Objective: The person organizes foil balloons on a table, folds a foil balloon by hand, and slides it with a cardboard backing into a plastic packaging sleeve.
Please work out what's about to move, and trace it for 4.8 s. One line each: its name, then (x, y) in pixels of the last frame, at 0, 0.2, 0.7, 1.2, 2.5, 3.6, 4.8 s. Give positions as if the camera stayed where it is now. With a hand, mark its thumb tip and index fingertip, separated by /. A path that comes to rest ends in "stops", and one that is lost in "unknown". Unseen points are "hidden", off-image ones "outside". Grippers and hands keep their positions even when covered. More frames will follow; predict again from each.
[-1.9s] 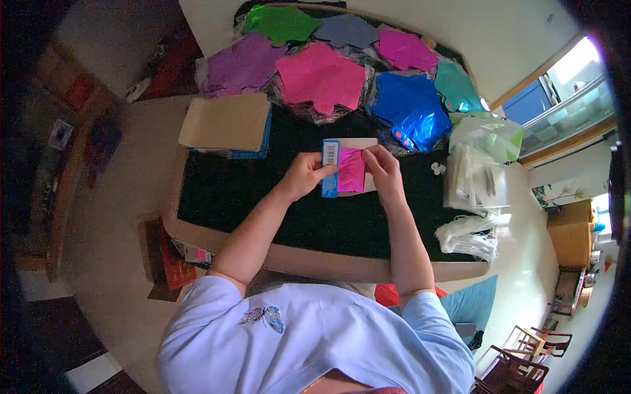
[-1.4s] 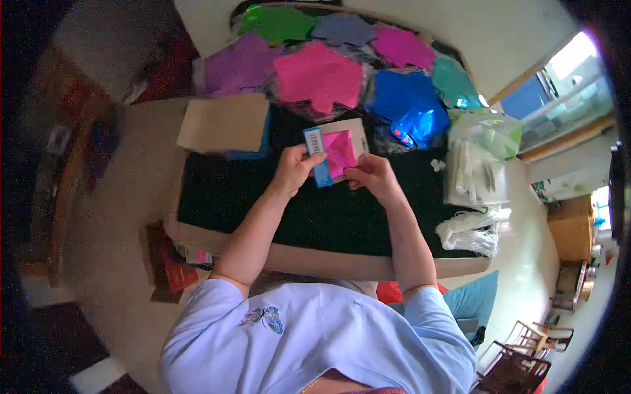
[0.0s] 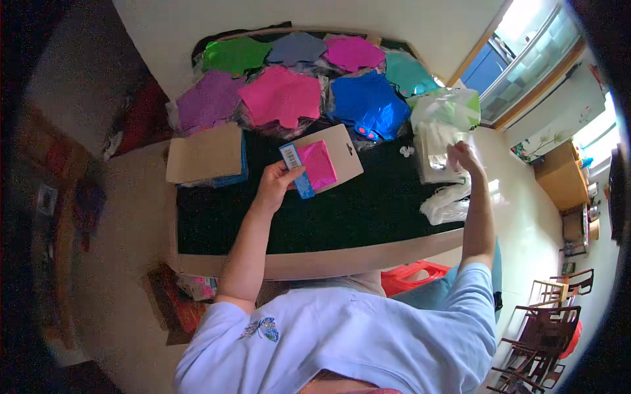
folded pink foil balloon: (317, 164) (318, 164) (316, 163) (308, 159) (320, 182) stops
cardboard backing with blue barcode flap: (322, 161) (323, 160) (322, 159) (322, 152) (327, 181) stops
clear plastic packaging sleeve: (449, 154) (448, 151) (453, 153) (398, 157) (372, 180) stops
left hand: (301, 168)/(304, 165) (301, 168)/(304, 166) (299, 167)/(303, 164) (287, 163)/(293, 159) (309, 181)/(307, 182) stops
right hand: (448, 147)/(451, 154) (449, 149)/(451, 150) (457, 150)/(454, 155) (397, 163)/(397, 160) (351, 184)/(348, 163) (394, 155)/(394, 150) (338, 181)/(336, 158)

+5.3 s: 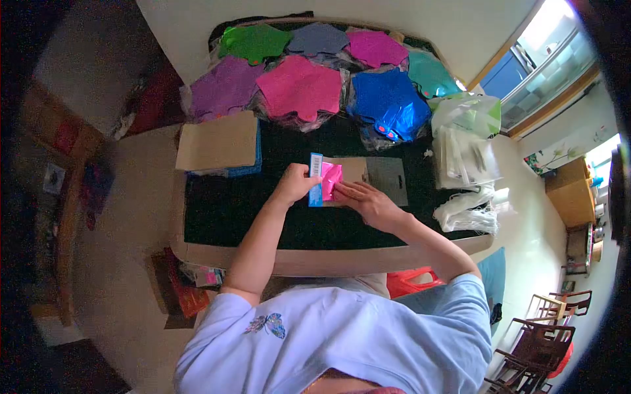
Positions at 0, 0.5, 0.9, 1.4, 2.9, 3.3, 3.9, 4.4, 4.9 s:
folded pink foil balloon: (331, 181) (332, 185) (333, 187) (335, 190) (342, 188) (342, 190) (342, 193) stops
cardboard backing with blue barcode flap: (339, 181) (339, 184) (341, 187) (342, 190) (349, 189) (349, 190) (350, 193) stops
clear plastic packaging sleeve: (381, 181) (380, 188) (378, 192) (373, 191) (372, 195) (369, 194) (367, 198) stops
left hand: (320, 181)/(316, 179) (319, 183)/(311, 182) (321, 184)/(316, 183) (323, 185)/(319, 184) (332, 184)/(333, 180) (330, 182)/(329, 178) (329, 183)/(326, 178) (332, 184)/(330, 180) (334, 188)/(332, 184)
right hand: (359, 209)/(337, 197) (376, 205)/(355, 192) (352, 193)/(343, 190) (352, 194)/(342, 194) (352, 185)/(355, 172) (339, 182)/(346, 170) (339, 182)/(347, 173) (343, 180)/(344, 172) (341, 175)/(347, 171)

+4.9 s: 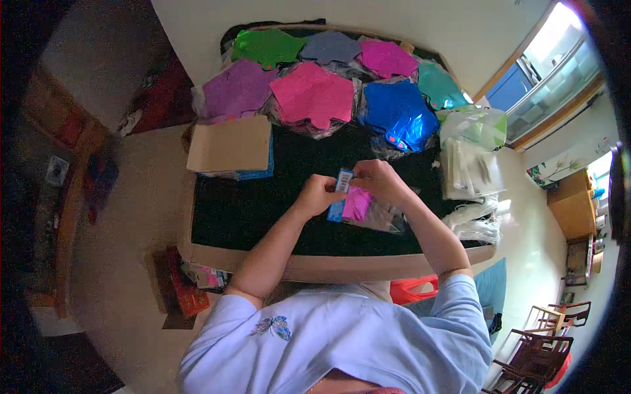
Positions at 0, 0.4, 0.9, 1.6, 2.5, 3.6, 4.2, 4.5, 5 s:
folded pink foil balloon: (357, 202) (355, 200) (358, 205) (358, 205) (367, 198) (370, 200) (372, 201) stops
cardboard backing with blue barcode flap: (363, 202) (362, 201) (365, 206) (364, 205) (373, 199) (374, 202) (376, 203) stops
left hand: (345, 196)/(343, 191) (343, 183)/(338, 181) (344, 187)/(342, 184) (346, 188)/(342, 186) (354, 202)/(350, 207) (347, 193)/(343, 193) stops
right hand: (352, 183)/(358, 179) (359, 184)/(362, 180) (361, 192)/(361, 185) (358, 189)/(363, 186) (361, 173)/(368, 177) stops

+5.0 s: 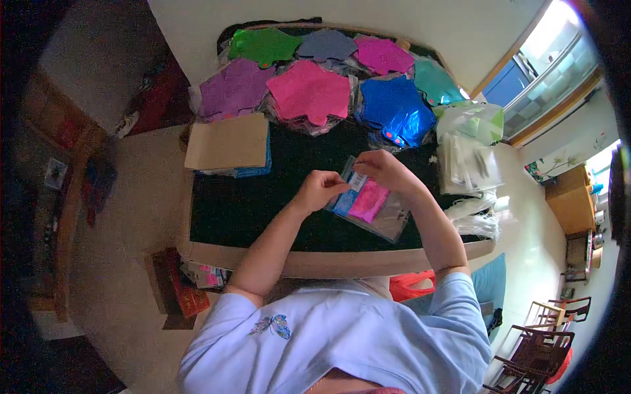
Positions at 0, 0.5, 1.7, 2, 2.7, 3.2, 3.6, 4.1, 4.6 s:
folded pink foil balloon: (369, 200) (375, 193) (355, 185) (354, 186) (350, 189) (352, 190) (352, 187) stops
cardboard backing with blue barcode flap: (372, 202) (381, 192) (343, 179) (343, 179) (343, 183) (343, 185) (343, 183) stops
clear plastic packaging sleeve: (371, 201) (379, 192) (343, 182) (344, 183) (344, 185) (343, 188) (346, 189) (343, 181) (346, 183)
left hand: (348, 188)/(344, 191) (342, 183)/(337, 186) (356, 210)/(367, 188) (357, 211)/(367, 188) (349, 216)/(360, 195) (355, 215)/(367, 191) unknown
right hand: (357, 170)/(358, 171) (362, 178)/(360, 171) (355, 154)/(355, 146) (351, 156)/(353, 147) (353, 179)/(352, 172) (369, 242)/(360, 229) (368, 242)/(360, 230) (360, 148)/(364, 142) (345, 154)/(347, 154)

